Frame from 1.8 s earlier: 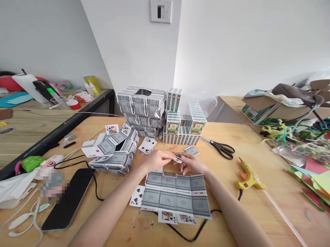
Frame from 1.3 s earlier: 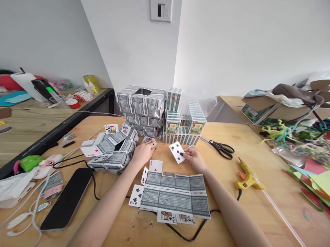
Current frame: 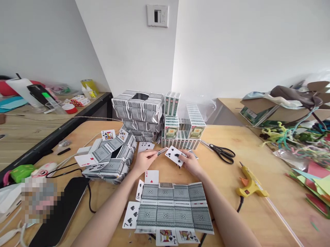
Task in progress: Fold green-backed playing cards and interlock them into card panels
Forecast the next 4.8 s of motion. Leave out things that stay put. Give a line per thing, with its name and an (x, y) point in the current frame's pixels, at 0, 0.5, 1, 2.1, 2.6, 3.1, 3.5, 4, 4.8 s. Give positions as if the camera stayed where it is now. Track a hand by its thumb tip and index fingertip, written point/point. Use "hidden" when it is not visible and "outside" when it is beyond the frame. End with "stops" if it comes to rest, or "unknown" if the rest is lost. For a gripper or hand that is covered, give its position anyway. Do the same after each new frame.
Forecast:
black-suit playing card: (161, 151) (178, 160) (173, 154) (168, 154) (166, 156) (165, 156) (165, 156) (166, 156) (171, 155)
left hand: (157, 155)/(160, 154) (171, 158)/(176, 155) (172, 161)/(176, 160) (168, 156)/(164, 161) (167, 156)/(163, 162) (167, 154)/(163, 161) (166, 153)/(162, 161) (166, 156)/(166, 160) (172, 156)/(171, 158)

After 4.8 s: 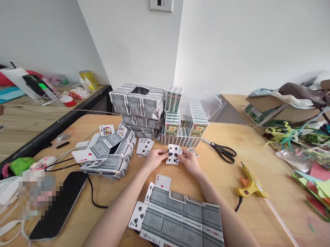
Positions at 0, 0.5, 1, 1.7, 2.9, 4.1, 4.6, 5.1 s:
spade playing card: (173, 156) (173, 157) (173, 157) (172, 159) (175, 152) (177, 161) (176, 165) (173, 166)
black-suit playing card: (171, 153) (171, 154) (171, 154) (169, 154) (173, 153) (174, 164) (171, 166) (168, 166)
left hand: (172, 154)/(171, 155) (172, 154)/(169, 157) (171, 153)/(166, 159) (169, 152)/(165, 157) (172, 156)/(167, 164) (176, 161)/(169, 170) (172, 157)/(167, 163) (172, 154)/(166, 160)

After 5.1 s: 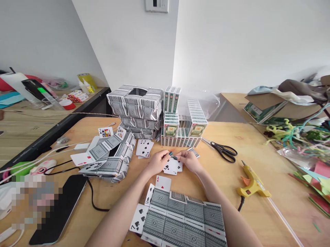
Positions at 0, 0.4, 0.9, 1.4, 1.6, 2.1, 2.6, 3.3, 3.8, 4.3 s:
spade playing card: (173, 167) (172, 166) (172, 167) (172, 168) (176, 159) (173, 156) stops
black-suit playing card: (169, 167) (167, 166) (167, 167) (167, 168) (170, 157) (167, 155) stops
left hand: (172, 155)/(166, 160) (171, 155)/(165, 161) (171, 153)/(165, 161) (171, 153)/(165, 161) (171, 154)/(171, 157) (169, 152)/(168, 154) (169, 151)/(169, 153) (169, 153)/(169, 153) stops
right hand: (175, 158)/(175, 159) (175, 159)/(176, 159) (174, 160)/(173, 160) (174, 159)/(173, 160) (178, 153)/(176, 153) stops

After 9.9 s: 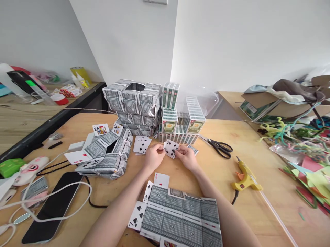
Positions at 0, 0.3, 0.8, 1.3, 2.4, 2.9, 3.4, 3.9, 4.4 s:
left hand: (163, 151)/(165, 150) (164, 151)/(165, 150) (164, 152)/(167, 150) (168, 148)/(171, 146) (166, 146)/(162, 155) (165, 146)/(165, 152) (165, 148)/(167, 141) (166, 148)/(167, 140) (166, 148)/(168, 144)
right hand: (174, 151)/(176, 153) (174, 150)/(176, 153) (175, 150)/(176, 152) (176, 151)/(178, 152) (172, 153)/(175, 155) (174, 151)/(172, 146) (177, 148)/(174, 141) (177, 148)/(174, 141) (177, 148)/(176, 146)

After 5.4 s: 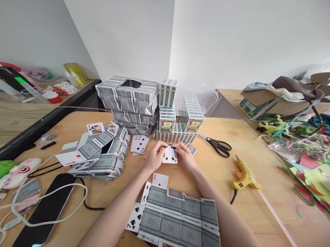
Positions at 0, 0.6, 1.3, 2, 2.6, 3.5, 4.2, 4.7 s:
spade playing card: (170, 155) (168, 159) (166, 157) (168, 157) (168, 158) (167, 157) (167, 148) (169, 150)

